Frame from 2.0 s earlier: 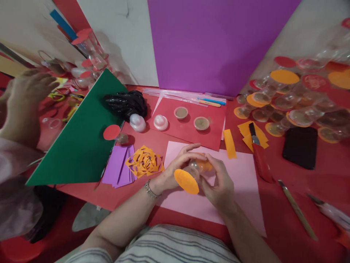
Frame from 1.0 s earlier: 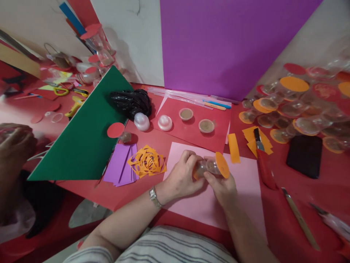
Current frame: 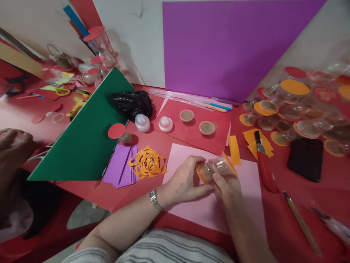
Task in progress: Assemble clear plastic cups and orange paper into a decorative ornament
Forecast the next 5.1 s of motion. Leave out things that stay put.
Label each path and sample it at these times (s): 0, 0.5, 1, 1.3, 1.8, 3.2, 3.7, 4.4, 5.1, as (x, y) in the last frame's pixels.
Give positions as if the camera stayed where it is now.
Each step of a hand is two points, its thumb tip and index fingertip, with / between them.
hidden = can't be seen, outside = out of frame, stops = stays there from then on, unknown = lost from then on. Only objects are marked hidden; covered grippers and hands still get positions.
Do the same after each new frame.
clear cup hourglass ornament with orange paper ends: (216, 169) (216, 165) (216, 166) (215, 167) (216, 169) (216, 168) (219, 165) (220, 163) (198, 166)
left hand: (214, 189)/(205, 162) (214, 185)/(204, 163) (219, 196)/(205, 165) (216, 189)/(206, 168) (214, 191)/(207, 169) (213, 185)/(206, 155) (216, 193)/(207, 153) (213, 185)/(206, 157) (211, 175)/(201, 161)
right hand: (211, 171)/(210, 162) (211, 173)/(209, 161) (209, 173)/(209, 161) (211, 173)/(208, 161) (212, 172)/(210, 162) (210, 174)/(212, 160) (210, 171)/(219, 154) (212, 169)/(218, 158) (204, 177)/(212, 154)

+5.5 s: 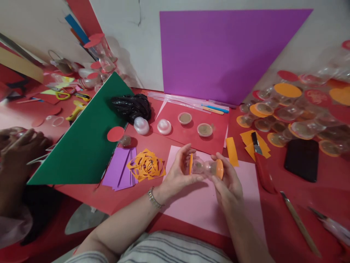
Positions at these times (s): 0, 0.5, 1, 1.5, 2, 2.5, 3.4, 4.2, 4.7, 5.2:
clear cup hourglass ornament with orange paper ends: (205, 167) (204, 168) (203, 164) (202, 164) (194, 170) (193, 164) (209, 174) (208, 190) (208, 188) (212, 176)
left hand: (206, 180)/(193, 148) (206, 178)/(195, 160) (206, 174)/(198, 164) (208, 176)/(199, 160) (206, 182)/(197, 159) (207, 177)/(200, 160) (201, 177)/(198, 166) (204, 181)/(201, 173) (200, 178)/(197, 174) (208, 184)/(202, 173)
right hand: (209, 174)/(216, 157) (210, 175)/(224, 157) (210, 178)/(217, 159) (208, 179)/(215, 158) (215, 181)/(225, 161) (212, 181)/(223, 161) (199, 179)/(206, 162) (201, 176)/(208, 164) (202, 174)/(216, 155) (205, 175)/(211, 155)

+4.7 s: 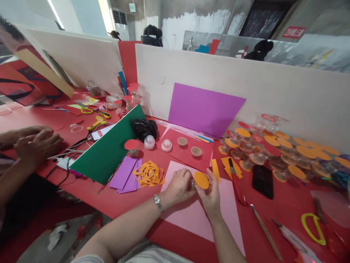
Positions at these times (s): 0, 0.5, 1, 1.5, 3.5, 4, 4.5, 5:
clear cup hourglass ornament with orange paper ends: (200, 181) (201, 178) (244, 168) (311, 161) (311, 176) (311, 179) stops
left hand: (193, 189)/(191, 185) (199, 191)/(195, 182) (197, 186)/(194, 173) (195, 185)/(194, 173) (198, 181)/(199, 177) (198, 188)/(199, 190) (198, 194)/(195, 194) (194, 187)/(191, 187)
right hand: (195, 183)/(206, 171) (197, 181)/(201, 168) (249, 170)/(248, 159) (304, 161)/(331, 161) (305, 169)/(315, 169) unknown

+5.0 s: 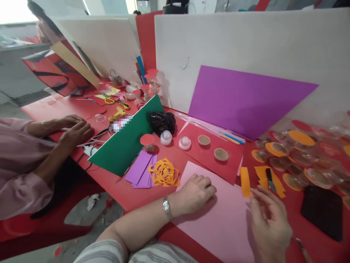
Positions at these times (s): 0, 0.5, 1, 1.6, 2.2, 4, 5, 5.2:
small clear plastic cup: (166, 136) (167, 136) (168, 136) (173, 132) (214, 193) (212, 199) stops
pink hot glue gun: outside outside outside outside outside hidden (264, 233) (265, 232)
left hand: (214, 197)/(210, 195) (175, 145)/(175, 141) (166, 136)/(167, 134) (170, 134)/(172, 128) (214, 197)/(217, 187) (211, 210)/(214, 194) stops
right hand: (252, 197)/(251, 192) (249, 201)/(245, 195) (250, 202)/(245, 197) (248, 202)/(242, 197) (235, 212)/(226, 204) unknown

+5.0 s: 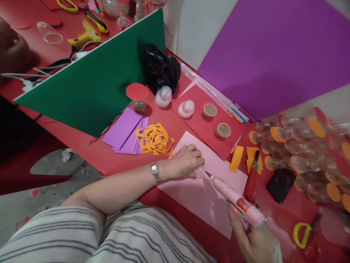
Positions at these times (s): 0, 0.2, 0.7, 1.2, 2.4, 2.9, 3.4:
pink hot glue gun: (238, 200) (238, 199) (237, 199) (238, 199) (237, 195) (236, 194) (236, 192)
right hand: (230, 214)/(230, 207) (230, 212)/(231, 206) (229, 213)/(230, 207) (228, 214)/(232, 208) (231, 214)/(236, 203) (233, 209)/(236, 200) (233, 208)/(237, 204)

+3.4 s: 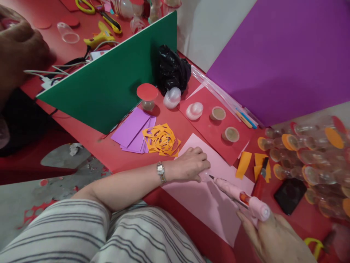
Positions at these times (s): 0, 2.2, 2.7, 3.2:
pink hot glue gun: (244, 199) hidden hidden (239, 190)

